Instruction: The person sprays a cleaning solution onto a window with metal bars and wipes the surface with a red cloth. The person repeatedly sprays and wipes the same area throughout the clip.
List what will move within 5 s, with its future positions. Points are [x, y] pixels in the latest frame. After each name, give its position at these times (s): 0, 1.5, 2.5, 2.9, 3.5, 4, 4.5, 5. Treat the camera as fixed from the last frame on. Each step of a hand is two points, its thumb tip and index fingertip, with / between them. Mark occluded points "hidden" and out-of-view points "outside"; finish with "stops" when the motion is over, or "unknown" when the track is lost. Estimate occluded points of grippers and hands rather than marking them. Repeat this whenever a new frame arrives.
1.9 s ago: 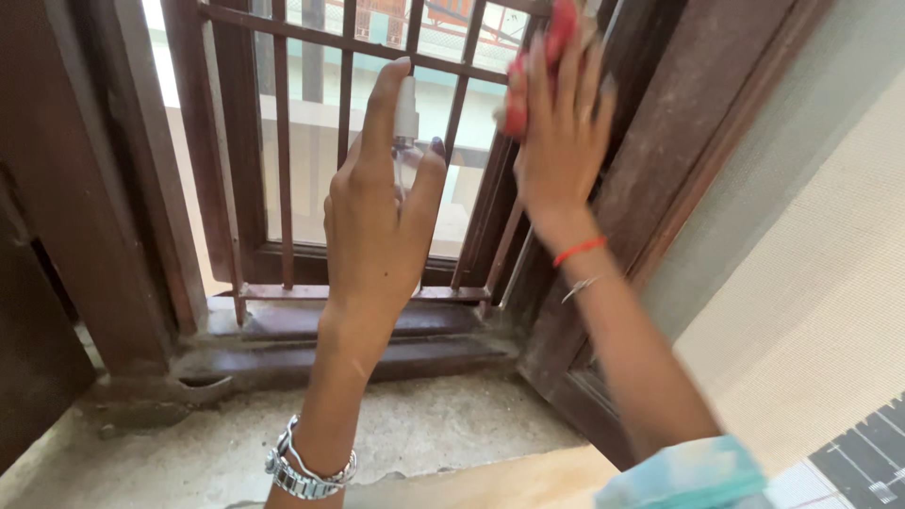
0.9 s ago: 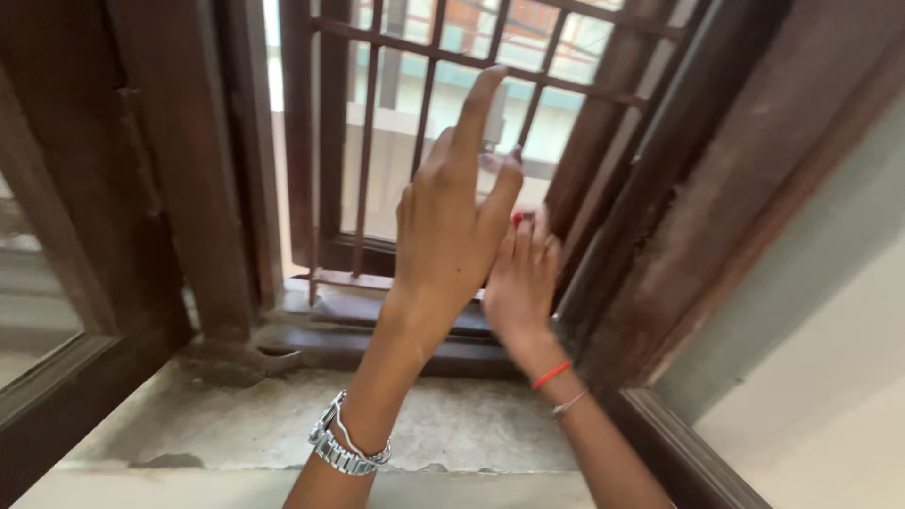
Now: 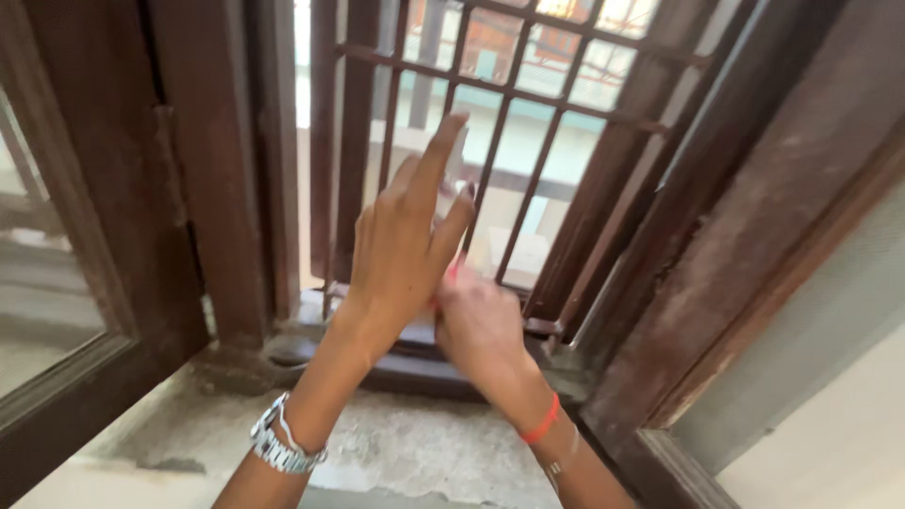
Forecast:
clear spray bottle: [452, 191] [404, 183] [427, 195] [444, 197] [454, 199] [458, 199] [464, 244] [489, 249]
red patterned cloth: [451, 276] [433, 244] [464, 269] [505, 255] [537, 274] [571, 285] [536, 244] [524, 188]
left hand: [465, 198]/[455, 109] [430, 182]/[395, 105] [451, 183]/[425, 100] [467, 189]/[446, 119] [477, 183]/[462, 107] [477, 187]/[459, 117] [497, 211]/[503, 176] [527, 225]/[490, 179]
right hand: [452, 316]/[439, 285] [362, 291]/[369, 263] [443, 310]/[443, 284] [494, 309]/[485, 276] [495, 292]/[508, 263] [518, 313]/[531, 272] [538, 259]/[566, 230] [524, 244]/[525, 200]

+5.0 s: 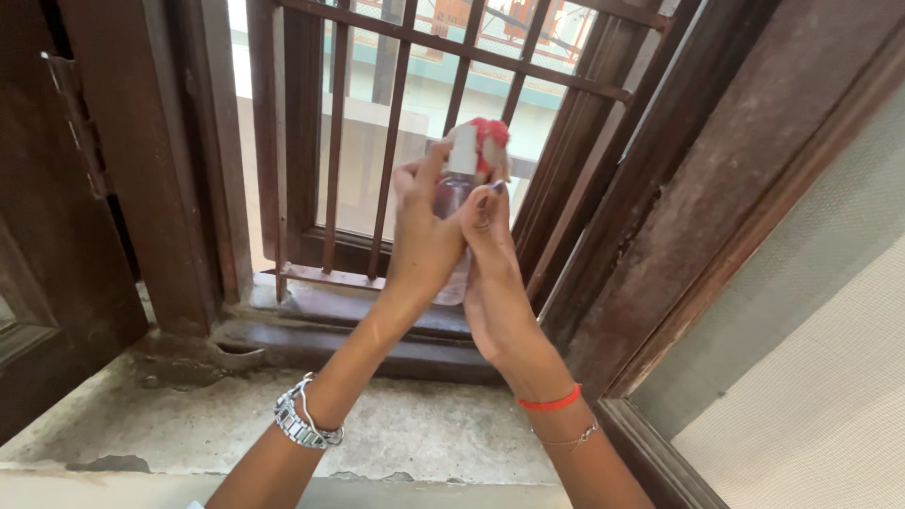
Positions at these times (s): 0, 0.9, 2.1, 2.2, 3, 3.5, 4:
clear spray bottle: [452, 212] [496, 268] [527, 230] [527, 232] [544, 212] stops
red patterned cloth: [488, 144] [442, 261] [374, 132] [380, 138] [383, 151] stops
left hand: [491, 185]/[453, 137] [469, 271]/[483, 225] [416, 156]/[354, 117] [409, 160]/[352, 130] [399, 183]/[360, 147] stops
right hand: [486, 201]/[490, 160] [488, 266]/[450, 209] [538, 190]/[532, 145] [542, 190]/[531, 137] [539, 218]/[553, 141] [533, 215]/[549, 138] [532, 217]/[554, 142]

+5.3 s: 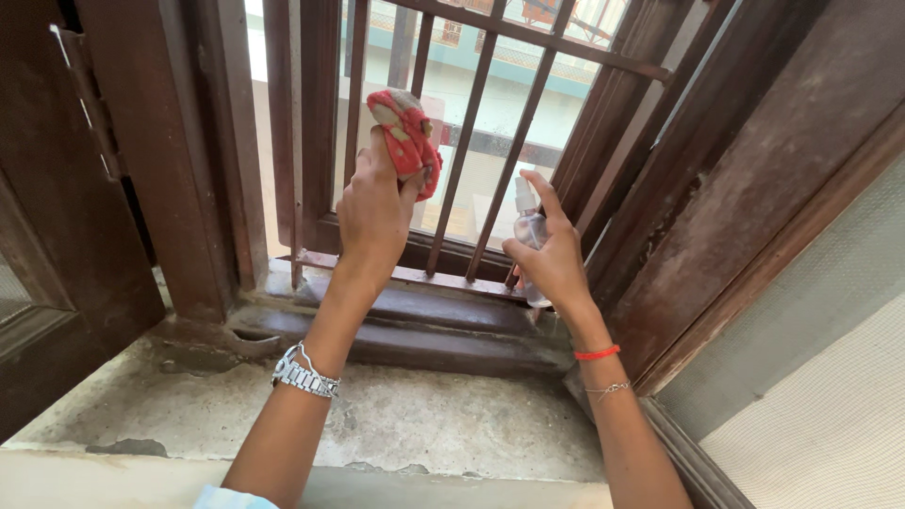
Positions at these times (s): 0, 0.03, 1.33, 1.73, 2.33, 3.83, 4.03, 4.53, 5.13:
red patterned cloth: [406, 141] [406, 141] [534, 141] [533, 149] [611, 103] [476, 88] [427, 173] [450, 93] [449, 158]
left hand: [421, 172]/[384, 130] [421, 173]/[384, 130] [502, 189]/[538, 129] [514, 204]/[525, 158] [573, 140]/[581, 97] [455, 139]/[451, 83] [435, 212]/[432, 185] [453, 88]/[471, 91] [437, 147]/[444, 162]
right hand: [508, 246]/[524, 172] [508, 246]/[524, 173] [510, 249]/[529, 193] [504, 251]/[526, 193] [499, 243]/[520, 219] [506, 251]/[517, 204] stops

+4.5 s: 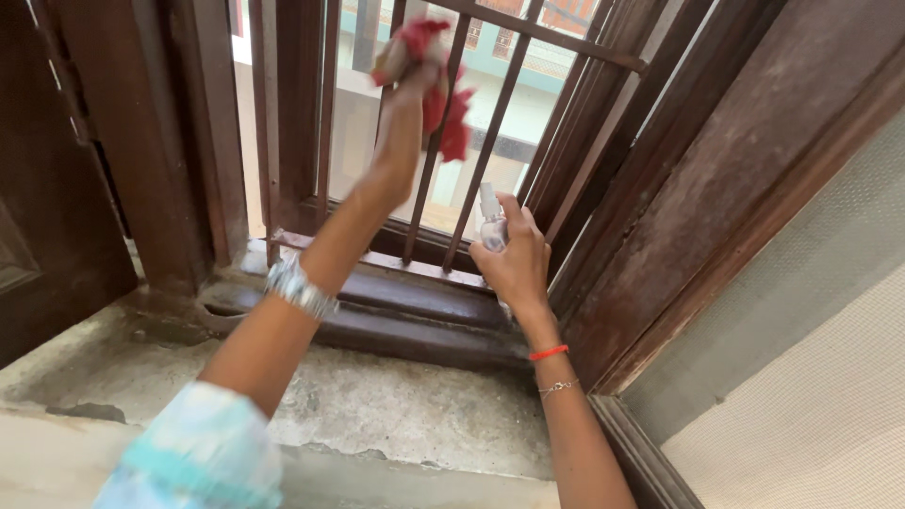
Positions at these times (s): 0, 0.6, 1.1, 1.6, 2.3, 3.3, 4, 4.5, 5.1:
red patterned cloth: [428, 82] [434, 149] [438, 88] [436, 103] [491, 122] [488, 118] [474, 132] [445, 169] [491, 89]
left hand: [431, 77]/[450, 81] [422, 137]/[429, 153] [424, 120]/[413, 89] [435, 147]/[426, 109] [419, 61]/[483, 81] [442, 68]/[479, 90] [478, 145]/[470, 131] [416, 170]/[424, 113] [462, 86]/[462, 38]

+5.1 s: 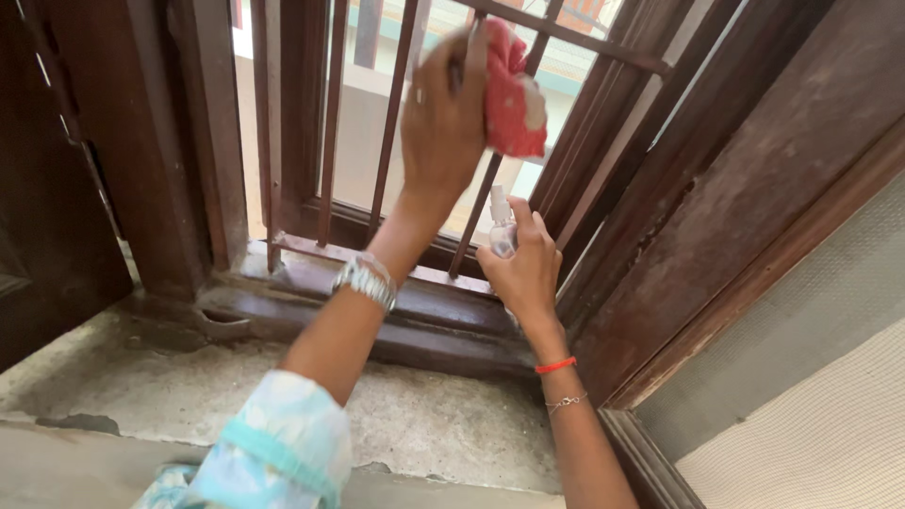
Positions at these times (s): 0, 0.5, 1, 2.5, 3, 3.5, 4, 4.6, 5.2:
clear spray bottle: [503, 245] [503, 245] [501, 253] [546, 173] [465, 192] [464, 205] [454, 204] [464, 203] [478, 278]
red patterned cloth: [506, 92] [473, 171] [503, 192] [440, 139] [366, 83] [372, 153] [392, 41] [350, 186] [433, 203]
left hand: [476, 88]/[478, 38] [453, 184]/[441, 144] [490, 201]/[494, 179] [385, 149]/[395, 114] [410, 121]/[400, 99] [424, 194]/[399, 135] [430, 74]/[420, 40] [401, 186]/[385, 154] [410, 218]/[420, 208]
right hand: [488, 247]/[507, 202] [485, 245]/[508, 199] [483, 246]/[504, 206] [524, 165]/[574, 99] [447, 193]/[498, 145] [442, 210]/[491, 153] [434, 207]/[492, 157] [438, 203]/[493, 155] [441, 252]/[474, 203]

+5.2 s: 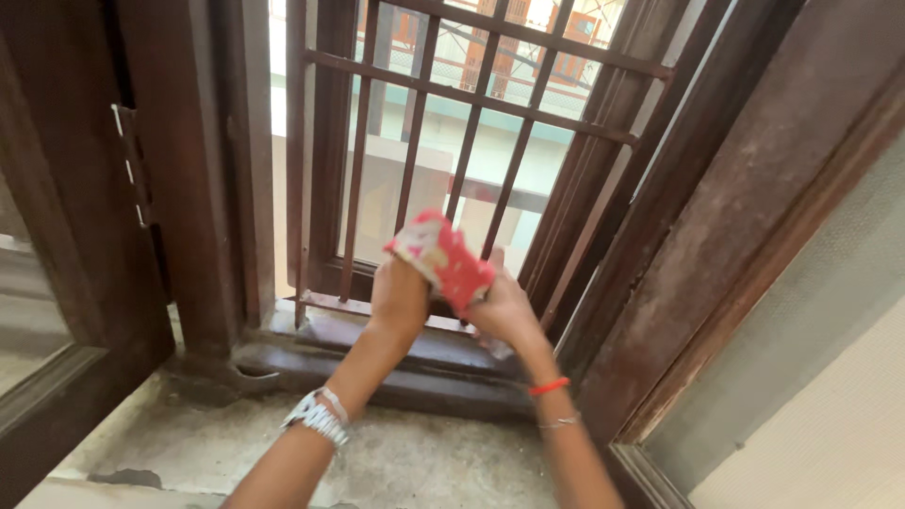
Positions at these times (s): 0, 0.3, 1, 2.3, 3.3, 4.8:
clear spray bottle: [488, 325] [524, 291] [471, 233] [318, 218] [362, 226] [371, 235]
red patterned cloth: [443, 260] [434, 273] [504, 165] [385, 122] [442, 224] [552, 197]
left hand: [423, 274]/[431, 265] [409, 303]/[403, 262] [505, 253]/[463, 185] [297, 143]/[316, 134] [356, 181]/[378, 169] [378, 192]/[406, 161]
right hand: [453, 305]/[479, 258] [484, 260]/[506, 233] [499, 204]/[485, 191] [376, 118]/[416, 117] [423, 224]/[456, 225] [529, 211]/[562, 220]

